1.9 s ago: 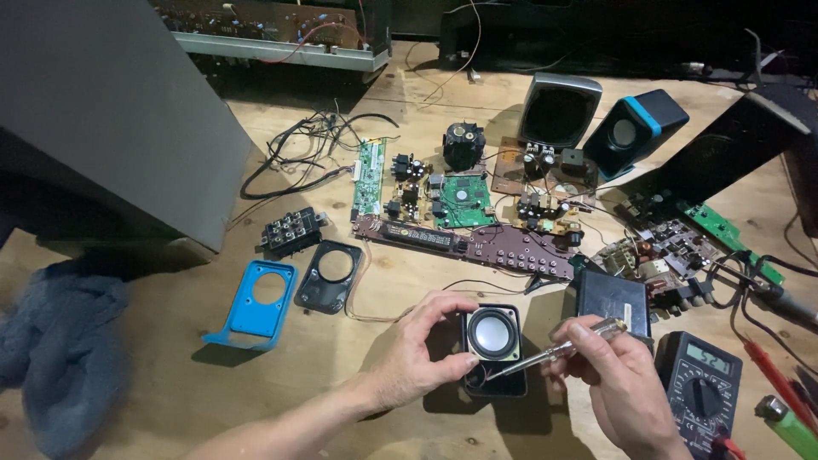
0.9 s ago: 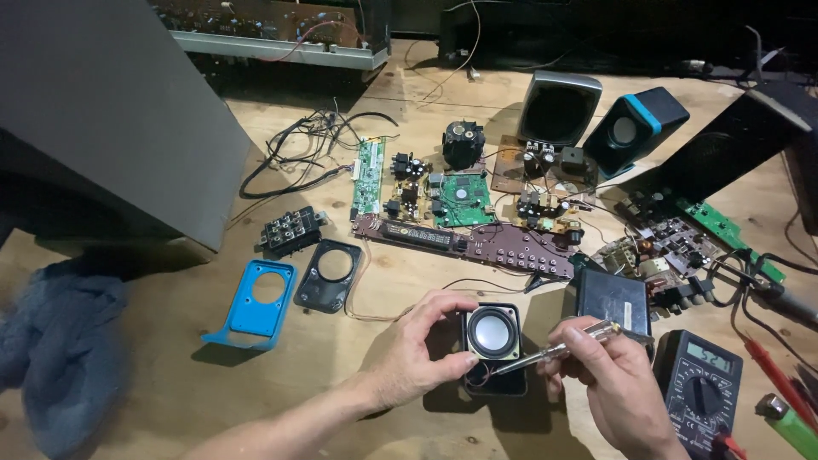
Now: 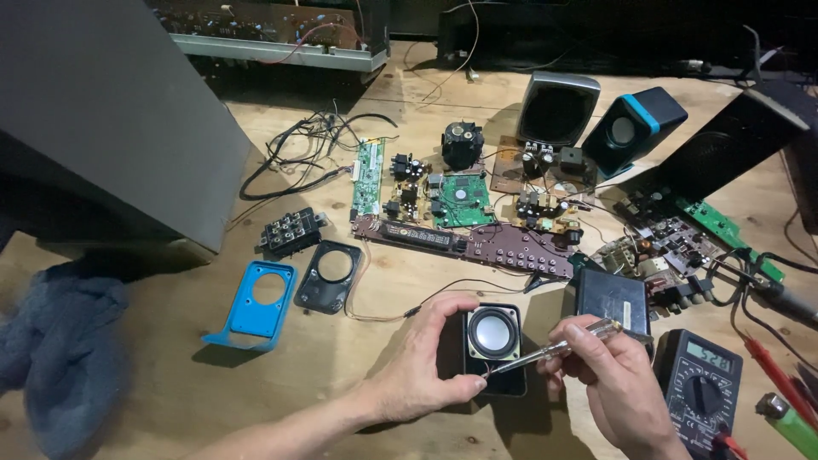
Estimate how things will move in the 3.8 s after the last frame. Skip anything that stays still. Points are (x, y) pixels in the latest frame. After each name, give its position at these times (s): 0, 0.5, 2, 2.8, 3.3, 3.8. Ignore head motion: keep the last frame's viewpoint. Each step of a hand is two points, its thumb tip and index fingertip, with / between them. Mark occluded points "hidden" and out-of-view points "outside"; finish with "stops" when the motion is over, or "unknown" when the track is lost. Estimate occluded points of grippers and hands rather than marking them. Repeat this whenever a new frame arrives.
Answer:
clear-handled tester screwdriver: (559, 349) (560, 354) (561, 353) (573, 376) (562, 410) (565, 407)
left hand: (478, 383)/(477, 305) (477, 383)/(476, 305) (466, 362)/(476, 307) stops
right hand: (572, 323)/(554, 340) (571, 331)/(551, 348) (570, 332)/(549, 347) (567, 366)/(555, 376) (535, 401)/(533, 411) (540, 401)/(536, 406)

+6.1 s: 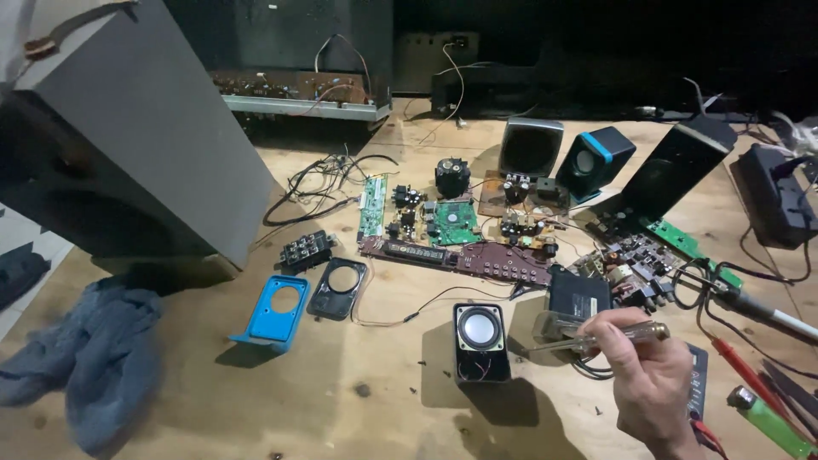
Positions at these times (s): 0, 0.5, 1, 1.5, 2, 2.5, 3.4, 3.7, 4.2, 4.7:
clear-handled tester screwdriver: (598, 340) (584, 346) (575, 343) (553, 346) (543, 349) (537, 358) (533, 355) stops
right hand: (603, 324)/(586, 332) (587, 331)/(573, 339) (579, 331)/(563, 341) (560, 336)/(547, 339) (546, 348)/(532, 343) (532, 358)/(527, 354) (530, 353)/(520, 354) (525, 354)/(518, 358) (528, 353)/(522, 352) (521, 360)/(513, 356)

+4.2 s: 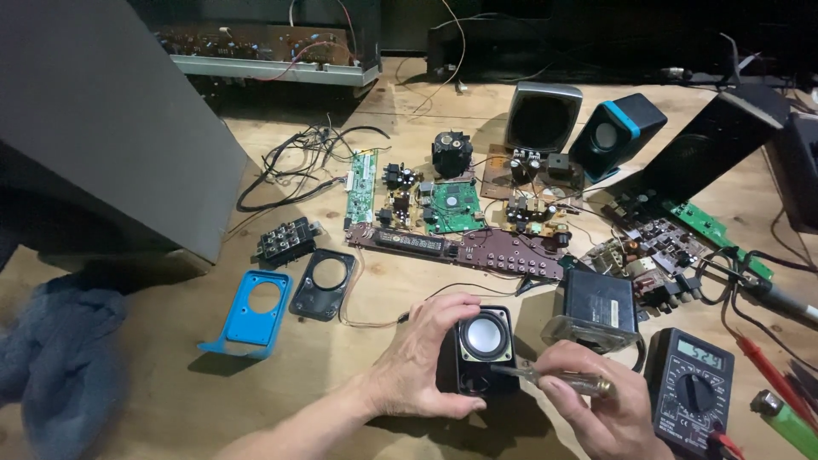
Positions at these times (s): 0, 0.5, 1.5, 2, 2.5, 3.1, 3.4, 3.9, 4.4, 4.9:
clear-handled tester screwdriver: (551, 377) (549, 386) (552, 387) (552, 385) (578, 384) (589, 373) (588, 370) (600, 365) (607, 354) (607, 356)
left hand: (480, 406)/(477, 308) (479, 405)/(476, 308) (488, 373)/(488, 310) (488, 369)/(492, 312) (488, 367)/(491, 312) (483, 368)/(481, 303) (483, 374)/(479, 306) (482, 372)/(482, 308) (484, 365)/(483, 309) (484, 365)/(483, 309)
right hand: (547, 378)/(538, 373) (541, 392)/(530, 382) (537, 390)/(530, 384) (536, 388)/(531, 379) (573, 383)/(561, 380) (605, 364)/(584, 358) (604, 361)/(586, 357) (614, 355)/(594, 353) (625, 342)/(606, 345) (623, 341)/(604, 344)

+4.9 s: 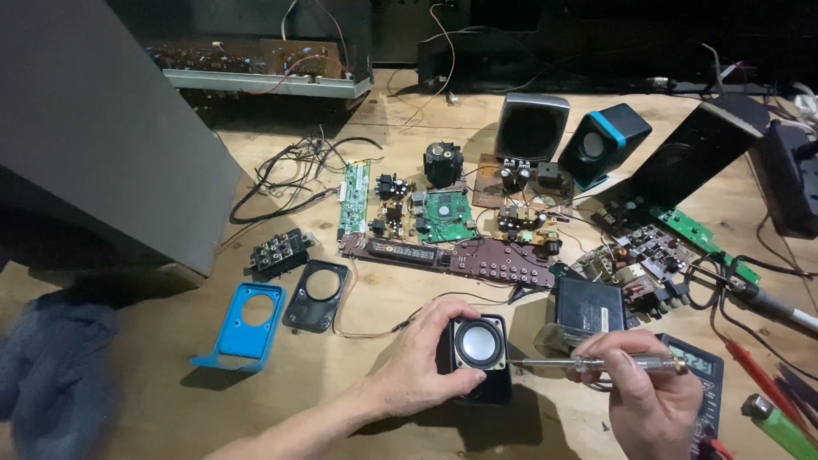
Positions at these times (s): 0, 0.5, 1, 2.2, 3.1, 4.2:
clear-handled tester screwdriver: (598, 364) (559, 389) (541, 390) (543, 382) (542, 384) (546, 393)
right hand: (613, 349)/(595, 352) (551, 391)/(540, 385) (534, 388)/(526, 386) (539, 382)/(531, 380) (538, 386)/(531, 381) (534, 394)/(531, 389)

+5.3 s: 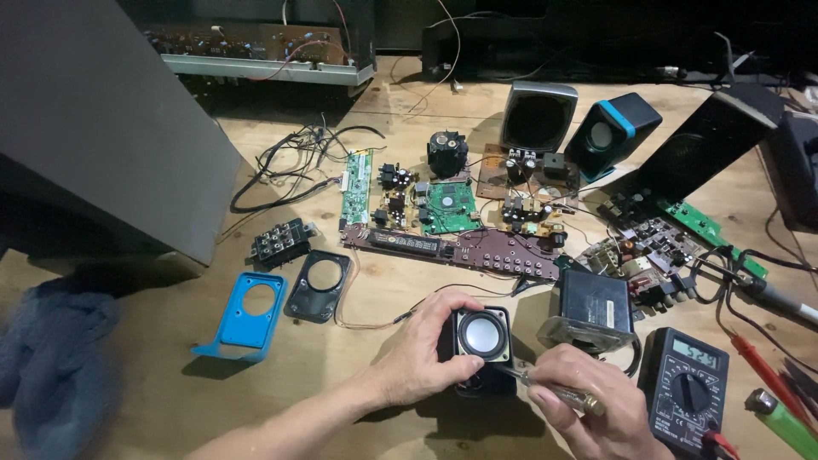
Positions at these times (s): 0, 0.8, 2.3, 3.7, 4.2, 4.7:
clear-handled tester screwdriver: (548, 387) (549, 390) (548, 390) (537, 402) (539, 400) (549, 401)
right hand: (534, 391)/(531, 384) (539, 395)/(531, 384) (537, 397)/(530, 383) (515, 409)/(520, 399) (523, 406)/(522, 393) (537, 402)/(532, 399)

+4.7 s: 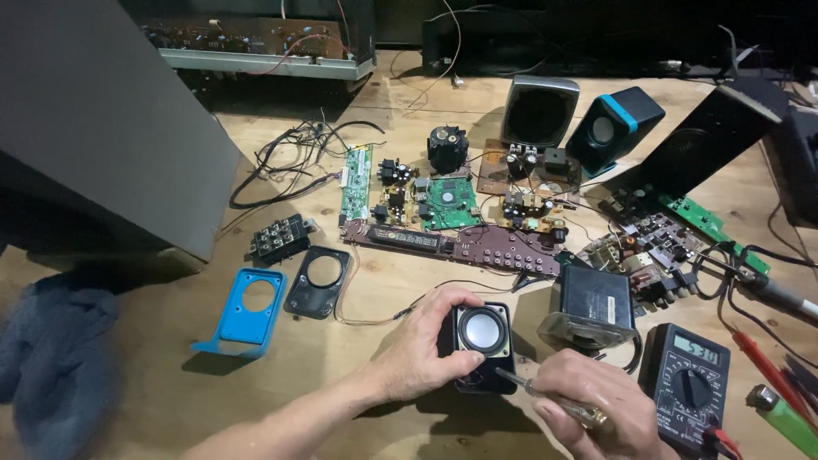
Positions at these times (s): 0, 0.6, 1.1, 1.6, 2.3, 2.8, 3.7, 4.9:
right hand: (538, 397)/(533, 394) (538, 387)/(536, 386) (537, 387)/(532, 389) (537, 397)/(527, 388) (527, 398)/(516, 378) (528, 398)/(519, 382) (527, 399)/(517, 379) (520, 402)/(512, 381)

